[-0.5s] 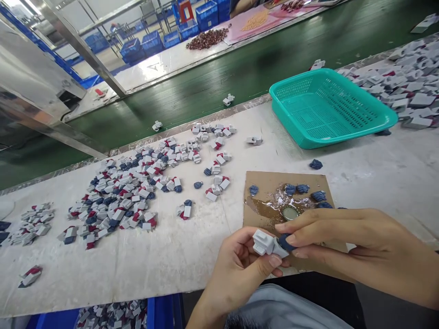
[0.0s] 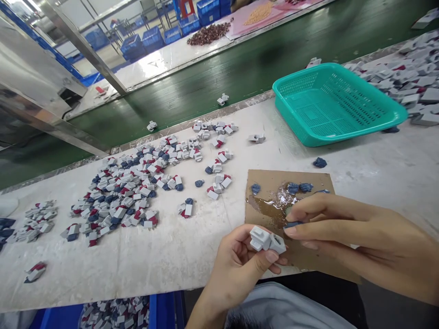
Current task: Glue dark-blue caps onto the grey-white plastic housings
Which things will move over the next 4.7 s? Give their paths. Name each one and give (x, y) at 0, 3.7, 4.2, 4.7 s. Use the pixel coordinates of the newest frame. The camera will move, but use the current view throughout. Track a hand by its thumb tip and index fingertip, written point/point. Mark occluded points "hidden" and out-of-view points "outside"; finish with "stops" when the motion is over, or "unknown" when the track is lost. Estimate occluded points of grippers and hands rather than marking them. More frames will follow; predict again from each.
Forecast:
grey-white plastic housing: (266, 241) (183, 206) stops
dark-blue cap: (292, 226) (190, 199) stops
grey-white plastic housing: hidden (244, 209) (233, 224) (248, 246)
left hand: (285, 248)/(277, 243) (255, 211)/(243, 208) (244, 225)/(244, 232) (263, 249)/(262, 250)

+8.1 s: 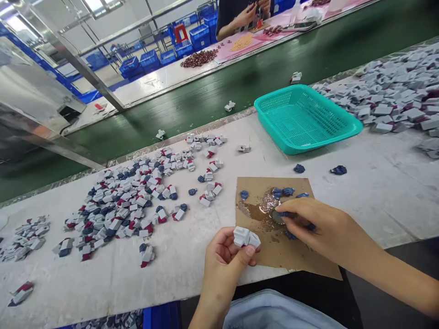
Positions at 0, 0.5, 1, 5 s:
grey-white plastic housing: (246, 239) (242, 239) (249, 249) (154, 232)
dark-blue cap: (284, 214) (280, 227) (276, 244) (160, 224)
dark-blue cap: (339, 170) (339, 170) (339, 170) (276, 212)
left hand: (260, 242)/(247, 235) (260, 243)/(249, 238) (270, 261)/(256, 247) (262, 232)/(249, 230)
right hand: (287, 213)/(277, 211) (284, 215)/(282, 222) (269, 246)/(272, 243) (280, 214)/(281, 223)

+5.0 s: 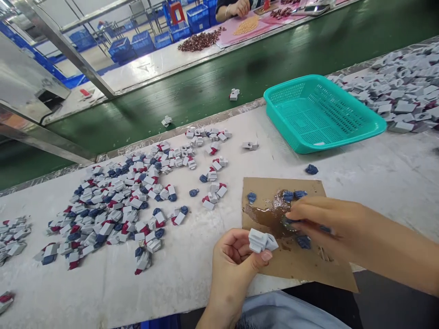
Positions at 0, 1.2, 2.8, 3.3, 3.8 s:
teal plastic basket: (322, 112) (322, 112) (306, 116) (266, 125) (266, 125)
grey-white plastic housing: (262, 241) (257, 260) hidden hidden (165, 243)
dark-blue cap: (291, 220) (270, 263) hidden hidden (171, 234)
grey-white plastic housing: (235, 94) (235, 94) hidden (199, 109) (232, 207)
left hand: (282, 248)/(262, 241) (243, 247)/(266, 229) unknown
right hand: (295, 222)/(294, 231) (211, 190)/(206, 222) (342, 119)/(335, 117) (338, 127)/(341, 127) unknown

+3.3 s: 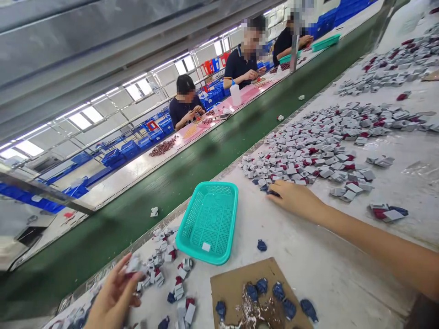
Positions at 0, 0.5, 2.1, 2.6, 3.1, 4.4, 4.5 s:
grey-white plastic housing: (134, 265) outside outside outside outside outside outside
dark-blue cap: (273, 193) hidden outside outside (271, 324) outside outside
left hand: (140, 267)/(133, 259) outside outside outside outside outside outside

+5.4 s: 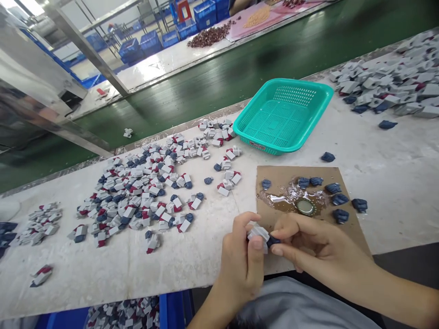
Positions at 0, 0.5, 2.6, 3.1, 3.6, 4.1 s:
grey-white plastic housing: (258, 235) (269, 237) hidden hidden hidden (205, 213)
dark-blue cap: (273, 241) (282, 248) hidden hidden hidden (213, 206)
grey-white plastic housing: (128, 133) (128, 133) hidden hidden (378, 194) (351, 238)
dark-blue cap: hidden hidden hidden hidden (391, 128) (333, 199)
left hand: (260, 235)/(267, 224) (256, 220)/(271, 231) unknown
right hand: (266, 247)/(274, 249) (261, 174)/(229, 199) unknown

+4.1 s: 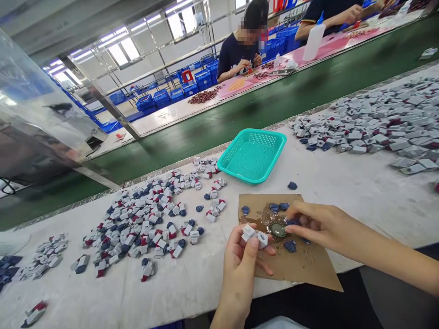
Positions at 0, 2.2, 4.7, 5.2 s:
grey-white plastic housing: (254, 237) (247, 222) hidden hidden
dark-blue cap: (293, 221) (280, 225) hidden hidden
left hand: (259, 234)/(257, 229) (250, 262)/(247, 248) unknown

